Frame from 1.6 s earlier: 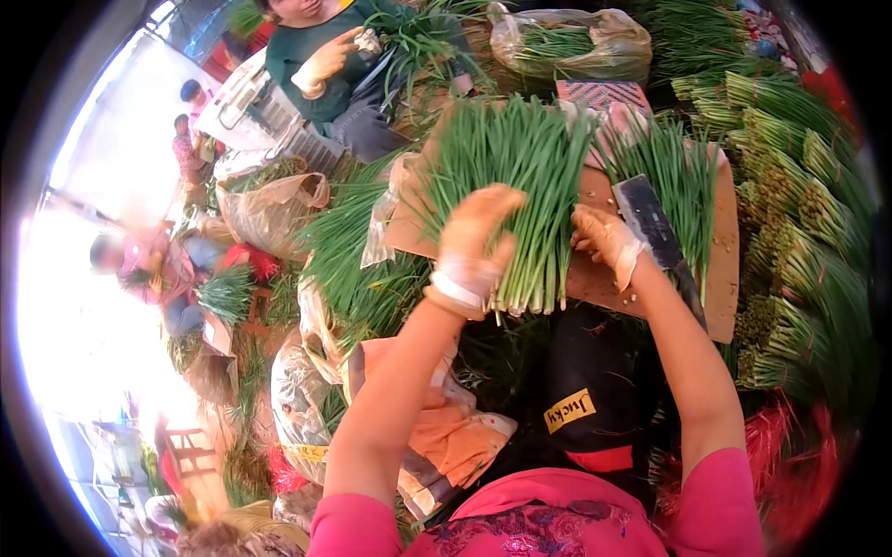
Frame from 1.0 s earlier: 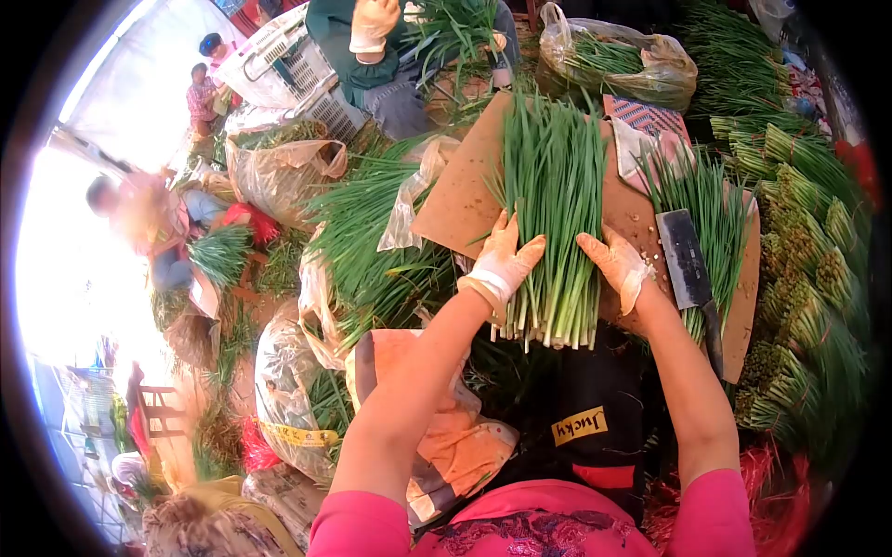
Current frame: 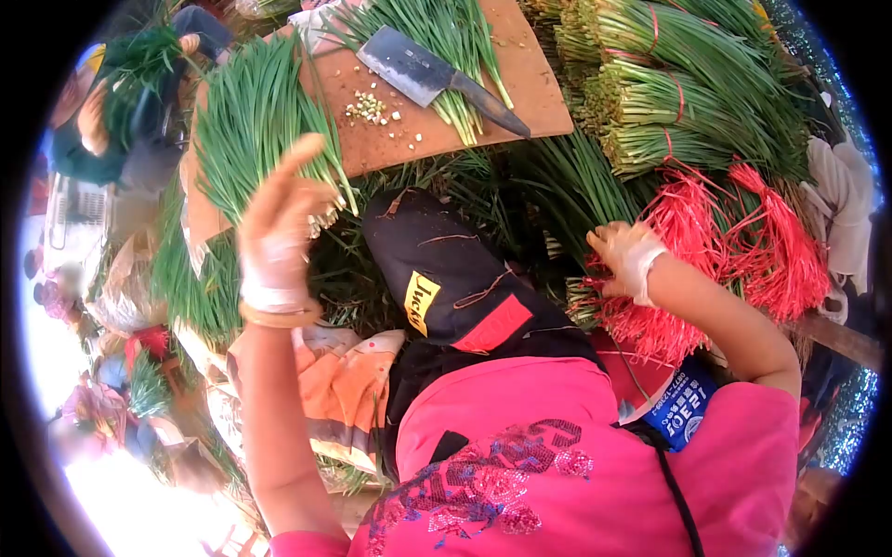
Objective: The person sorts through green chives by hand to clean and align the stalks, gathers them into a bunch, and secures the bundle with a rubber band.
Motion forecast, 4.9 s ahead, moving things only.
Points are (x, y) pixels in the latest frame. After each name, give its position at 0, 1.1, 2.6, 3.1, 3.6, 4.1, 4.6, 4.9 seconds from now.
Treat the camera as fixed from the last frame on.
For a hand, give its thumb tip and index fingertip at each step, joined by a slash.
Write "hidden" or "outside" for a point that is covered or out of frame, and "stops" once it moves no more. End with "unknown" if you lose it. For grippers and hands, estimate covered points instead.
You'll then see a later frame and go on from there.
large bunch of green chives: (262, 132) (262, 132) (262, 132) (262, 132) (262, 132) (244, 142) stops
red tie band: hidden (624, 311) (239, 242) (230, 227) (263, 149) (225, 209) (233, 214) (236, 214)
left hand: (314, 188)/(314, 150) (614, 316)/(607, 318) (227, 251)/(230, 254) (219, 229)/(224, 232) (220, 206)/(223, 205) (237, 210)/(240, 207) (220, 224)/(226, 220) (231, 218)/(230, 217)
right hand: (608, 285)/(599, 236) (622, 265)/(612, 232) (388, 152)/(370, 152) (370, 113)/(363, 111) (255, 150)/(255, 140) (214, 208)/(217, 203) (237, 197)/(235, 196) (234, 200)/(235, 197)

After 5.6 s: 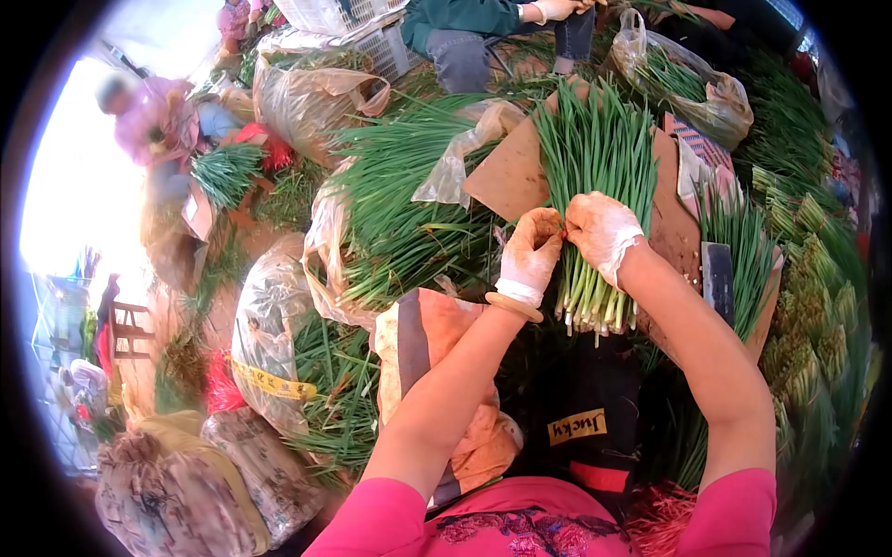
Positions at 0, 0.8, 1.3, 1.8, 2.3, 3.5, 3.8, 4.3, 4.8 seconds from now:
large bunch of green chives: (599, 192) (605, 191) (607, 201) (604, 179) (609, 177) (615, 210) (619, 283) (739, 105) (684, 131)
red tie band: (564, 230) (592, 227) (629, 238) (576, 198) (589, 218) (601, 266) (562, 372) (767, 232) hidden
left hand: (558, 239)/(553, 214) (578, 224)/(584, 210) (606, 219)/(608, 196) (563, 198)/(567, 182) (570, 185)/(572, 176) (604, 243)/(579, 195) (621, 325)/(607, 283) (827, 142)/(783, 40) (703, 160)/(696, 142)
right hand: (572, 231)/(577, 230) (585, 235)/(592, 234) (639, 275)/(629, 273) (585, 275)/(582, 191) (603, 226)/(609, 187) (627, 311)/(622, 309) (610, 356)/(606, 350) (812, 190)/(804, 196) (695, 203)/(691, 193)

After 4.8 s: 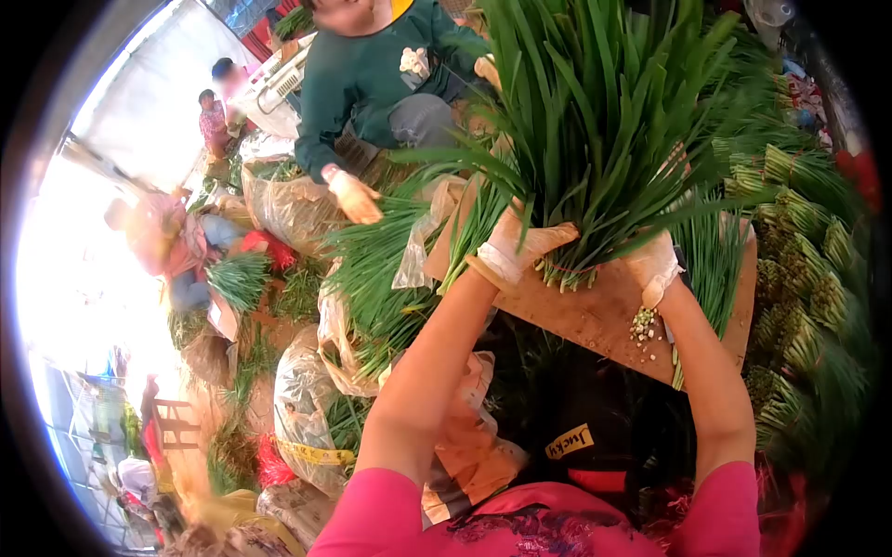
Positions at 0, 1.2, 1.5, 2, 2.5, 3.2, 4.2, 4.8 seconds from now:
large bunch of green chives: (592, 160) (564, 235) (559, 236) (534, 217) (562, 219) (609, 222) (588, 227) (585, 231)
red tie band: hidden (559, 270) (555, 265) (509, 259) hidden hidden hidden (542, 301)
left hand: (567, 211)/(573, 188) (510, 276)/(512, 266) (519, 260)/(518, 249) (492, 344)/(517, 327) (553, 310)/(521, 238) (547, 331)/(545, 258) (539, 299)/(525, 237) (547, 300)/(518, 233)
right hand: (609, 231)/(604, 222) (613, 277)/(609, 283) (604, 266)/(602, 274) (539, 225)/(537, 239) (544, 246)/(545, 257) (579, 302)/(572, 304) (541, 265)/(540, 284) (645, 270)/(641, 252)

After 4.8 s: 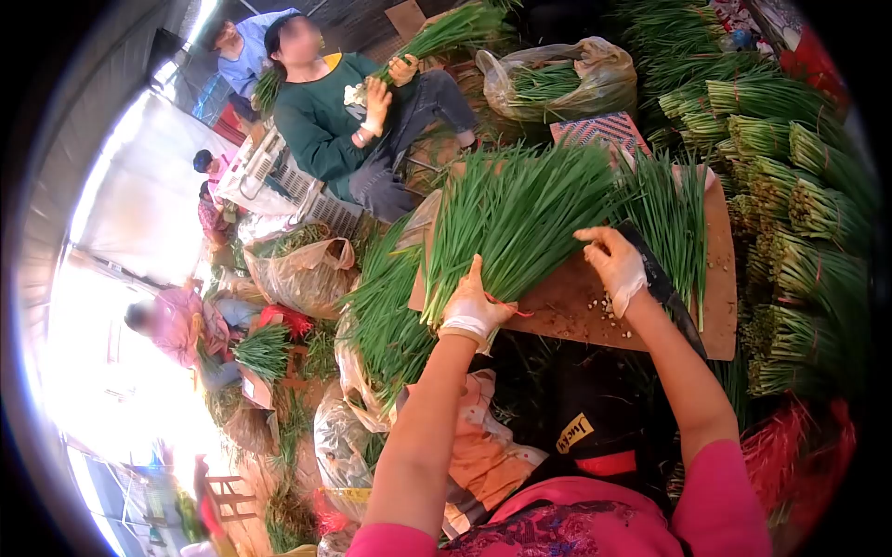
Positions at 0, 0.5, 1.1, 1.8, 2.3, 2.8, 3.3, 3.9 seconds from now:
large bunch of green chives: (530, 234) (522, 236) (532, 240) (534, 221) (535, 218) (550, 225) (501, 234) (481, 343)
red tie band: (507, 308) (510, 312) (522, 310) (522, 308) (522, 308) (529, 315) (492, 334) (483, 484)
left hand: (511, 305)/(471, 254) (514, 309)/(471, 255) (505, 301)/(483, 256) (523, 237)/(514, 211) (521, 239)/(513, 216) (544, 273)/(515, 210) (487, 270)/(487, 249) (479, 431)/(474, 383)
right hand: (585, 252)/(580, 237) (575, 223)/(572, 218) (580, 289)/(570, 279) (557, 229)/(561, 227) (565, 247)/(549, 237) (579, 349)/(573, 331) (596, 380)/(584, 378) (650, 261)/(642, 241)

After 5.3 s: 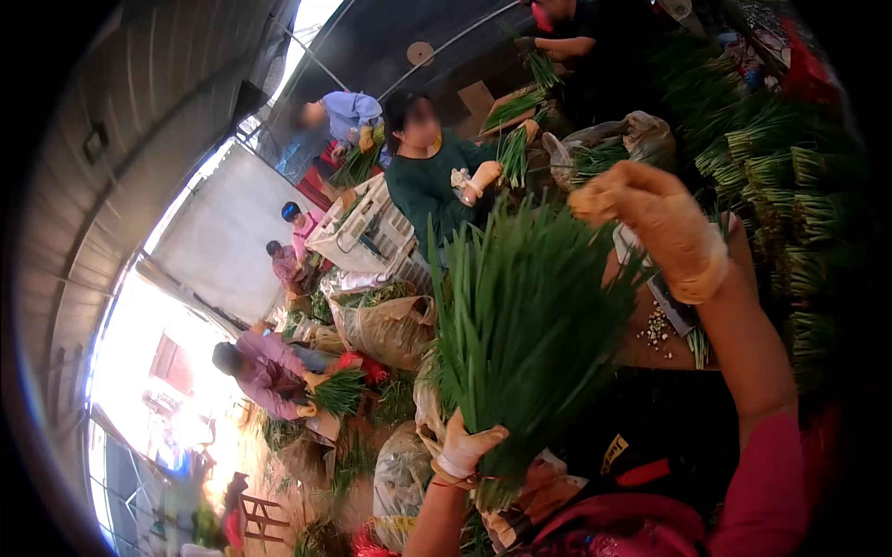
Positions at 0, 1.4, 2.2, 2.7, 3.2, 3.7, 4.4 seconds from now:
large bunch of green chives: (519, 355) (530, 466) (522, 464) (521, 466) (520, 467) (511, 465) (504, 465)
red tie band: (496, 478) (491, 547) hidden hidden hidden hidden (480, 551)
left hand: (500, 429)/(492, 396) (509, 465)/(513, 453) (502, 473)/(506, 460) (499, 477)/(504, 464) (494, 475)/(497, 464) (488, 468)/(489, 458) (471, 469)/(468, 451)
right hand: (611, 197)/(602, 223) (560, 450)/(547, 441) (526, 429)/(516, 412) (519, 436)/(513, 423) (538, 371)/(538, 375) (528, 485)/(519, 472) (598, 417)/(599, 425)

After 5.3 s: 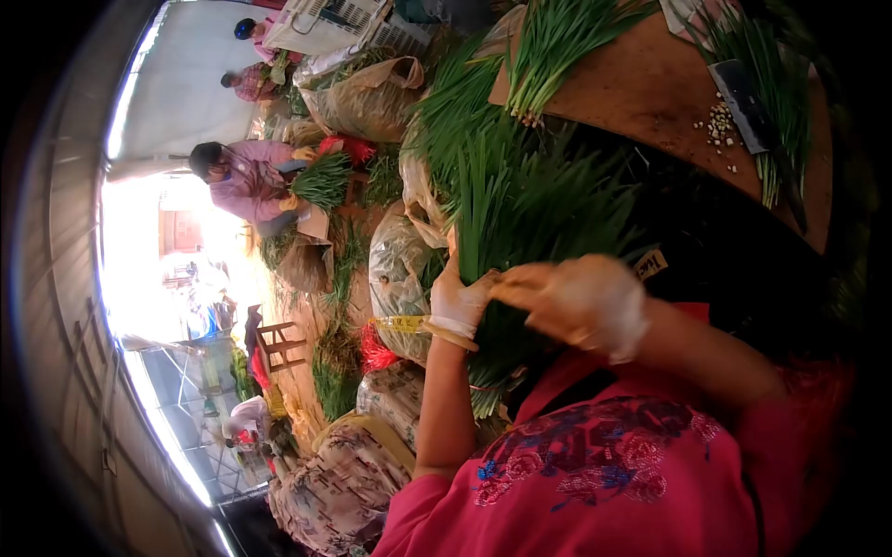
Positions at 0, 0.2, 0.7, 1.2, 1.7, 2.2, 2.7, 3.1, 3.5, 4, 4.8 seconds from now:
large bunch of green chives: (527, 251) (510, 271) (528, 271) (531, 260) (530, 265) (521, 257) (523, 257) (509, 258) (514, 255) (523, 253) (535, 250)
left hand: (492, 270)/(477, 249) (485, 276)/(480, 261) (502, 288)/(496, 268) (494, 282)/(487, 261) (499, 285)/(490, 263) (485, 271)/(481, 255) (497, 261)/(486, 229) (475, 260)/(462, 235) (476, 254)/(466, 230) (493, 256)/(476, 227) (497, 254)/(478, 222)
right hand: (542, 324)/(522, 286) (544, 318)/(529, 288) (540, 210)/(537, 189) (623, 148)/(616, 119) (572, 202)/(558, 200) (660, 112)/(649, 87) (536, 281)/(560, 265) (603, 201)/(605, 196) (640, 249)/(651, 251) (542, 258)/(548, 247) (546, 311)/(536, 282)

